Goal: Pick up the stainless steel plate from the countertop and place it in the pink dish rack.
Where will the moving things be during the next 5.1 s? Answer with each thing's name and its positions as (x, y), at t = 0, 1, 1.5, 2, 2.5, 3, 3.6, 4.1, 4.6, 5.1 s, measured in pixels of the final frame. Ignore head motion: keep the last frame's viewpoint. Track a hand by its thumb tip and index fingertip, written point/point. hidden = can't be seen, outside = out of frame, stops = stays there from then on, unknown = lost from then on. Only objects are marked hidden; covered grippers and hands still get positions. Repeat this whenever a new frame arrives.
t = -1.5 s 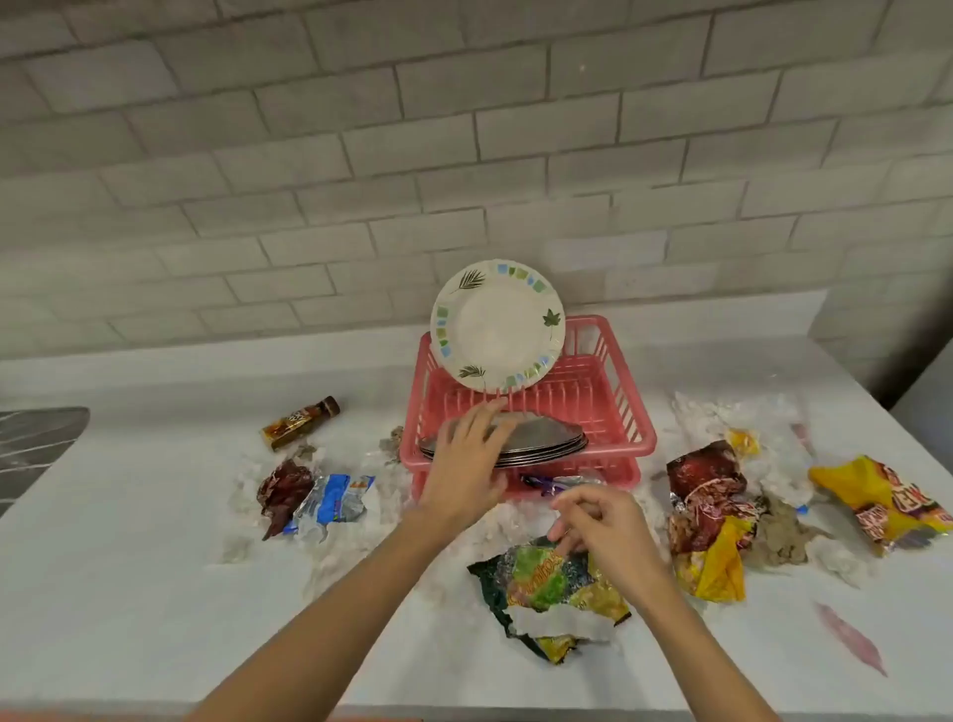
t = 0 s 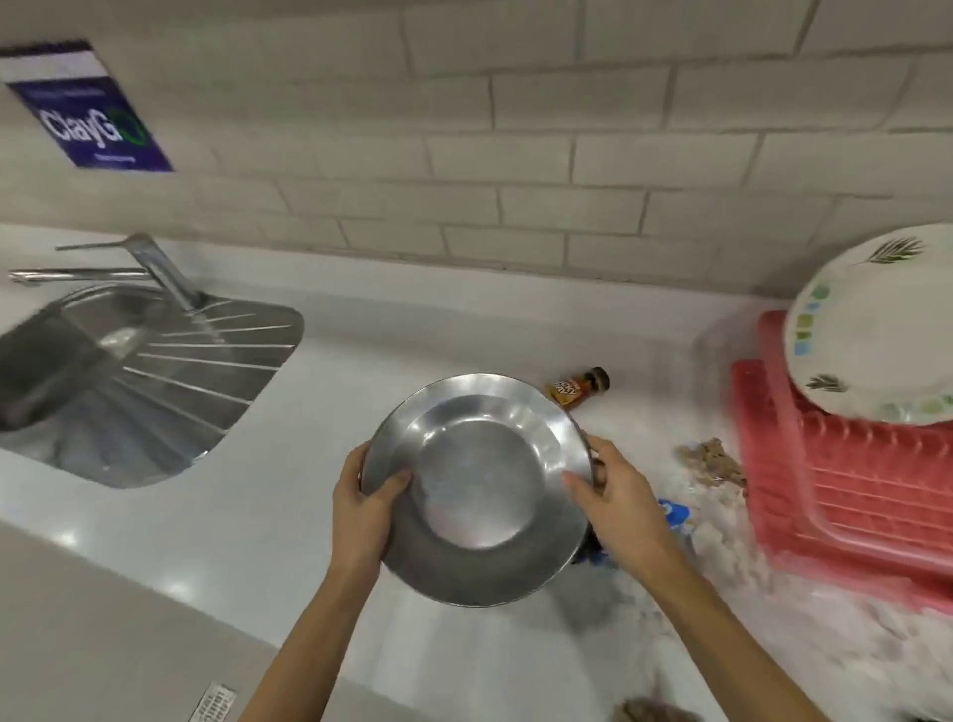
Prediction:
stainless steel plate: (476, 488) (398, 567) (669, 535) stops
white leaf-patterned plate: (886, 327) (886, 327) (886, 327) (886, 327) (881, 331) outside (929, 432) outside outside outside
white leaf-patterned plate: hidden hidden hidden hidden hidden hidden (823, 330) (836, 388) (853, 382) (887, 422)
left hand: (410, 475)/(390, 441) (345, 545)/(327, 506) (596, 491)/(629, 485) (942, 504)/outside (862, 289)/(853, 261) outside (855, 367)/(836, 370) (817, 354)/(817, 363) (800, 347)/(799, 343) (821, 383)/(843, 392)
right hand: (563, 472)/(566, 436) (484, 549)/(474, 525) (723, 485)/(722, 503) outside outside outside outside outside outside outside

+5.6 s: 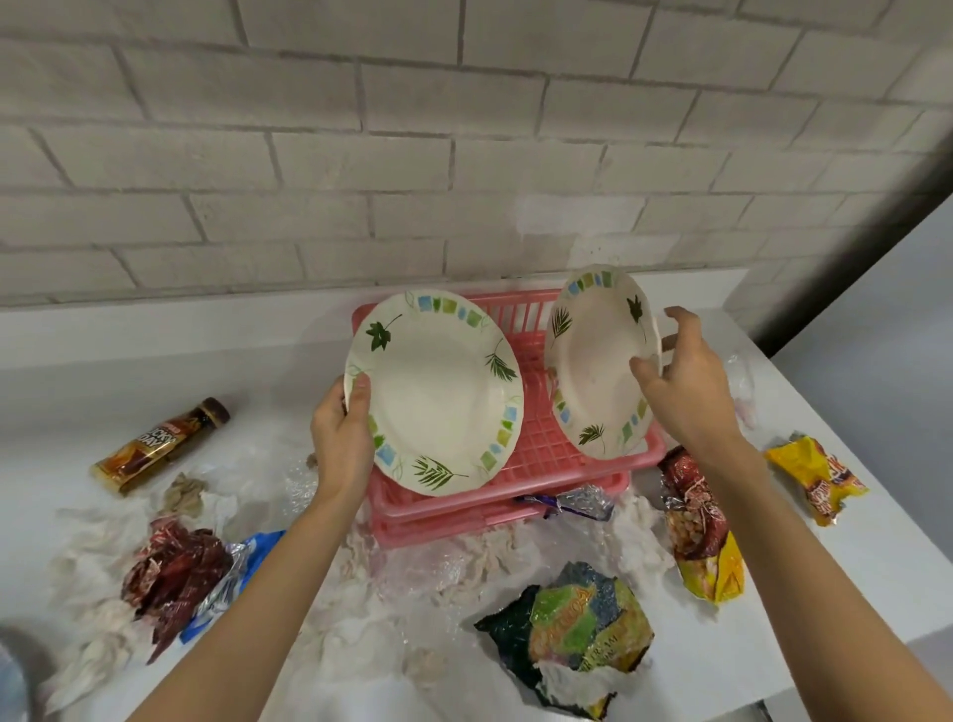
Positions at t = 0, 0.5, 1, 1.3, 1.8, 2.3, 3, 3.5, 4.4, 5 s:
stainless steel plate: (10, 685) (10, 685) (10, 685) (10, 685) (10, 685) (10, 685) (10, 685) (10, 685) outside outside
white leaf-patterned plate: (602, 362) (639, 358) stops
white leaf-patterned plate: (435, 392) (465, 367) (592, 329) (609, 341) (583, 364) stops
purple and silver cookie wrapper: (570, 505) (570, 505) (570, 505) (570, 505) (570, 505) (570, 505) (537, 507) (553, 512) stops
left hand: (361, 376)/(383, 378) (374, 385)/(381, 382) (506, 478)/(494, 457) (492, 499)/(499, 479) (496, 492)/(496, 477) (490, 483)/(481, 470) (498, 476)/(488, 460) (318, 568)/(335, 555) outside outside
right hand: (640, 357)/(669, 309) (569, 347)/(574, 377) (657, 310)/(647, 302) (661, 316)/(656, 307) (607, 343)/(616, 326) (663, 336)/(662, 326) (572, 518)/(568, 535) (376, 594)/(380, 610) outside (239, 476)/(230, 474)

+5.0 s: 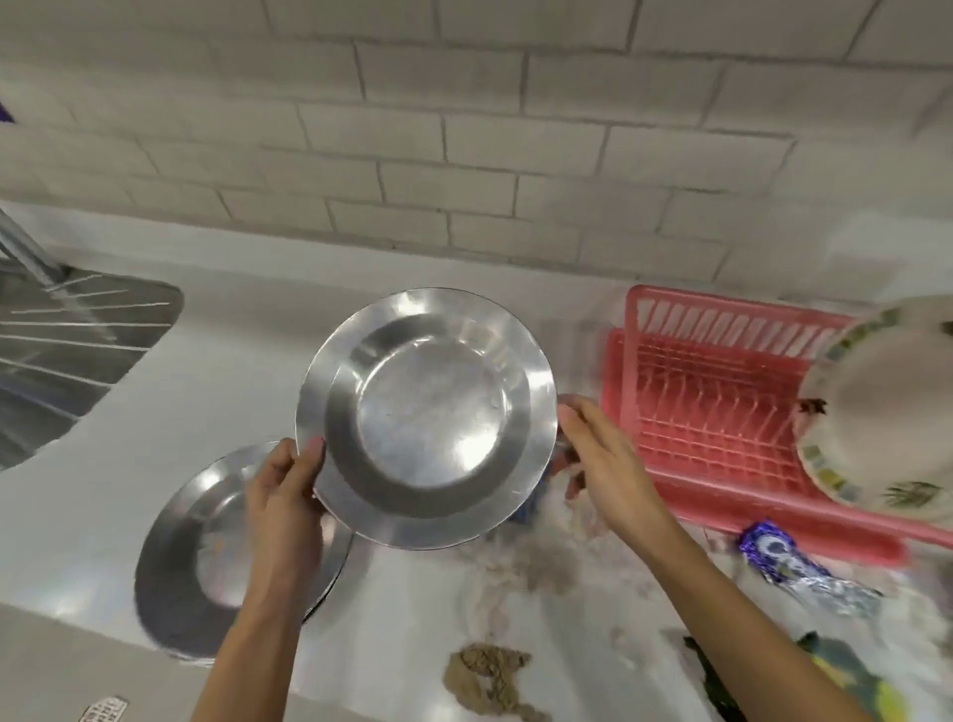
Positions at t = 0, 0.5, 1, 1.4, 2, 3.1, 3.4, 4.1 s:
stainless steel plate: (427, 417) (834, 391) (942, 378) (859, 401) (867, 455) stops
stainless steel plate: (223, 551) (223, 551) (223, 551) (223, 551) (223, 551) (415, 468) (634, 355) (875, 378)
left hand: (322, 444)/(303, 483) (675, 431)/(665, 444) (701, 485)/(715, 468) (709, 496)/(722, 470) (358, 480)/(379, 476) (445, 542)/(466, 508) (560, 490)/(581, 470) (682, 482)/(700, 466)
right hand: (559, 408)/(542, 405) outside outside (923, 372)/(933, 342) (752, 416)/(771, 374) (479, 454)/(469, 454) (700, 360)/(681, 348) (926, 359)/(930, 353)

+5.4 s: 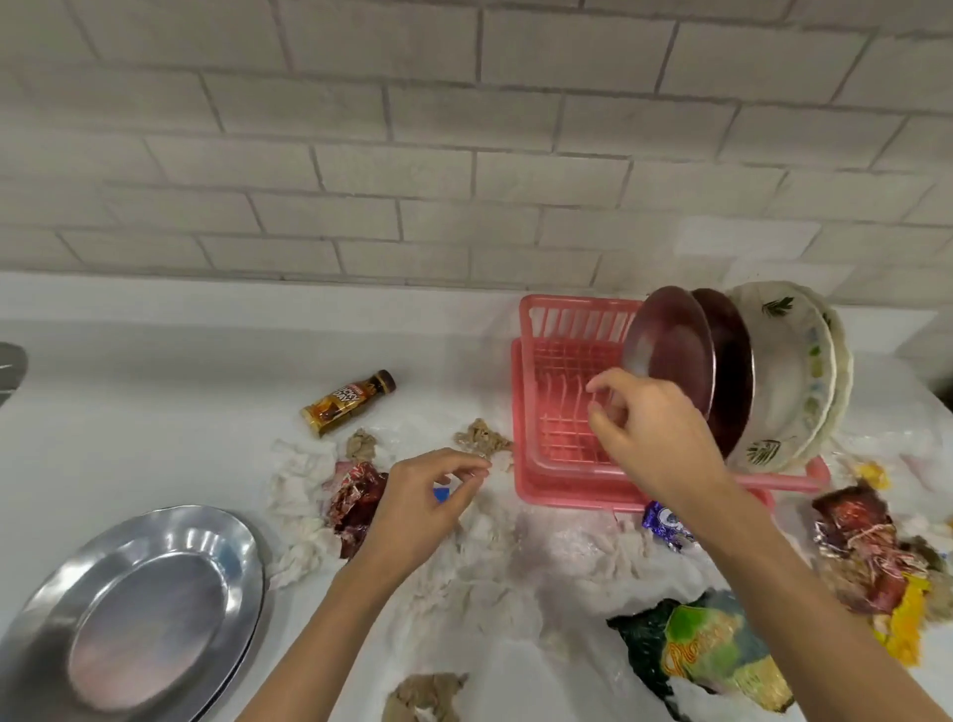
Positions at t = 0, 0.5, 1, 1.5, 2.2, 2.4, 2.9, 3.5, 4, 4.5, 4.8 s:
stainless steel plate: (134, 622) (134, 622) (115, 644) (251, 547) (673, 330) (676, 339) (640, 373) (639, 399) (595, 425) stops
stainless steel plate: hidden hidden hidden (141, 624) (141, 624) (141, 624) (141, 624) (141, 624) (141, 624) (112, 638) (181, 546)
left hand: (479, 479)/(490, 468) (228, 626)/(231, 608) (208, 683)/(205, 652) (330, 578)/(336, 549) (547, 479)/(550, 464) (542, 470)/(550, 460) (534, 476)/(555, 457) (471, 484)/(491, 470) (269, 626)/(273, 595) (207, 644)/(222, 633) (205, 599)/(223, 565)
right hand: (595, 403)/(586, 388) (347, 554)/(336, 559) (248, 574)/(257, 551) (336, 472)/(307, 430) (730, 267)/(721, 249) (727, 282)/(714, 261) (677, 314)/(661, 298) (643, 322)/(645, 292) (388, 504)/(380, 505) (310, 564)/(314, 578) (269, 498)/(260, 508)

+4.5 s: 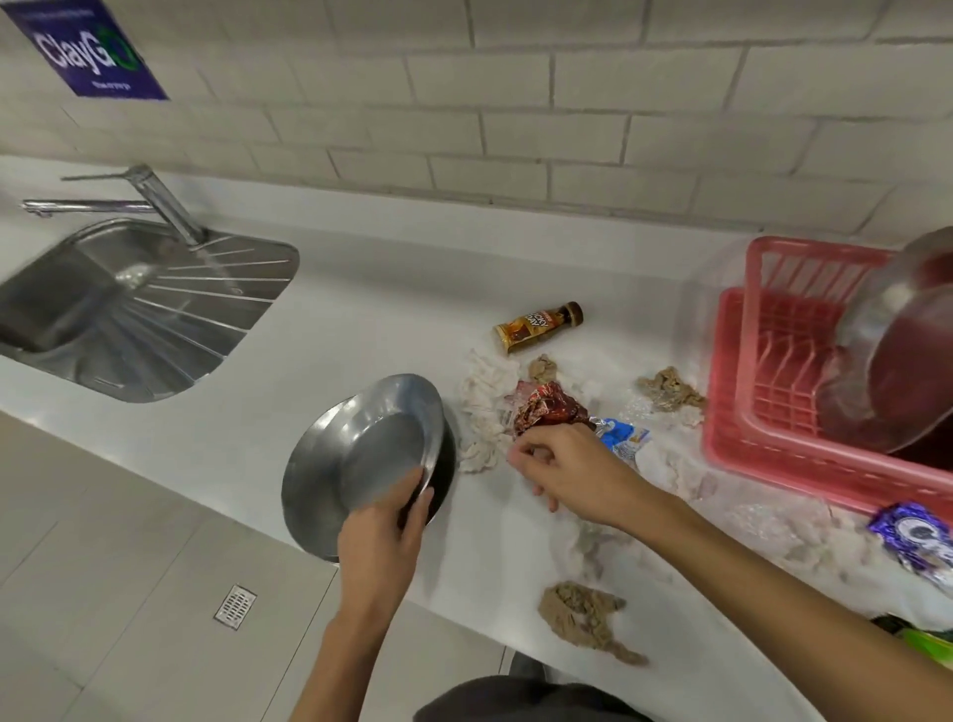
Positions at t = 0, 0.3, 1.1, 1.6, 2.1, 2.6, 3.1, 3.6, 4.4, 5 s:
stainless steel plate: (368, 462) (427, 406) outside (906, 319) (889, 332) (916, 370) stops
stainless steel plate: hidden (387, 457) (387, 457) (387, 457) (387, 457) (387, 457) (368, 472) (397, 465) (701, 289) outside
left hand: (426, 490)/(436, 486) (439, 452)/(454, 429) (760, 430)/(772, 412) (755, 452)/(781, 428) (756, 444)/(782, 428) (632, 440)/(654, 434) (435, 517)/(438, 481) (438, 501)/(447, 475) (630, 437)/(654, 414) (738, 492)/(767, 466)
right hand: (511, 453)/(511, 467) (493, 386)/(478, 395) outside outside (944, 307)/outside (738, 376)/(748, 400) (554, 477)/(578, 506) (458, 444)/(463, 443) (780, 250)/(744, 229) outside

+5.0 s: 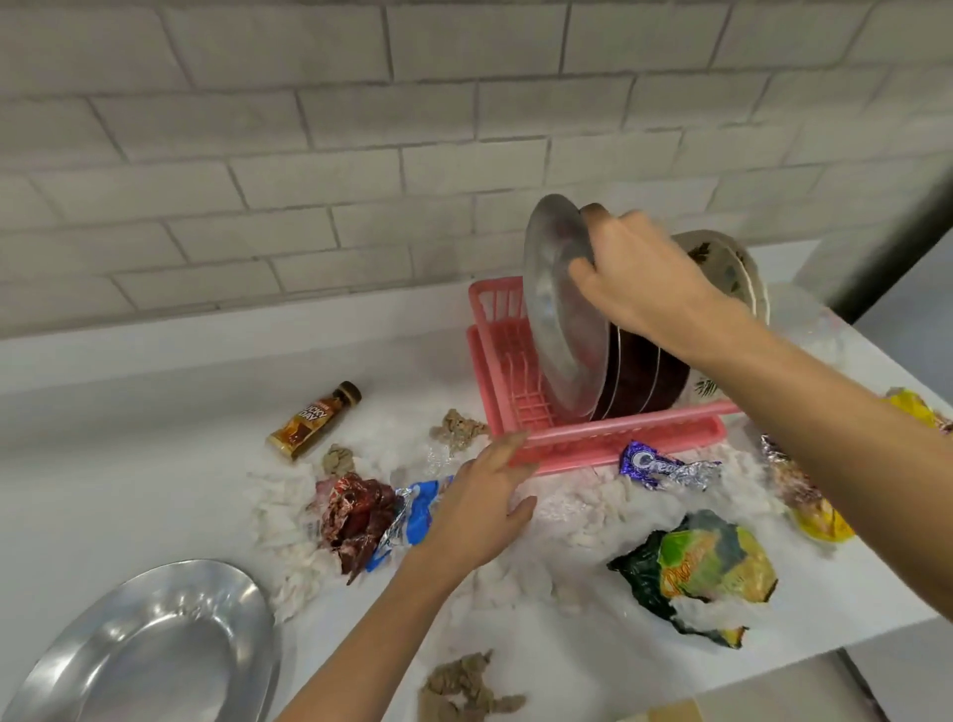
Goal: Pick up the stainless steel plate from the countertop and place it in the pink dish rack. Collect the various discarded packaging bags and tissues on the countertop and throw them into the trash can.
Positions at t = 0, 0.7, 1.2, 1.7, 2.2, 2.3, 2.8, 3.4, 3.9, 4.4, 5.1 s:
stainless steel plate: (566, 305) (540, 341) (579, 364) stops
stainless steel plate: (156, 655) (156, 655) (156, 655) (122, 708) (127, 517) (231, 448) (547, 279) (522, 342) (535, 342) stops
purple and silver cookie wrapper: (667, 467) (667, 467) (667, 467) (667, 467) (667, 467) (667, 467) (667, 467) (667, 467) (667, 467) (667, 467) (646, 467)
left hand: (531, 497)/(542, 464) (532, 501)/(540, 464) (391, 540)/(403, 508) outside/(239, 640) (201, 586)/(200, 528) (276, 529)/(287, 473) (524, 433)/(540, 413) (525, 449)/(545, 435) (524, 450)/(540, 434) (539, 444)/(545, 429) (553, 448)/(559, 431)
right hand: (588, 248)/(595, 234) (560, 291)/(556, 264) (454, 345)/(460, 334) (339, 483)/(347, 473) (227, 388)/(269, 411) (273, 343)/(290, 359) (590, 217)/(581, 205) (531, 295)/(528, 268) (552, 288)/(548, 260) (742, 370)/(735, 389) (677, 470)/(671, 452)

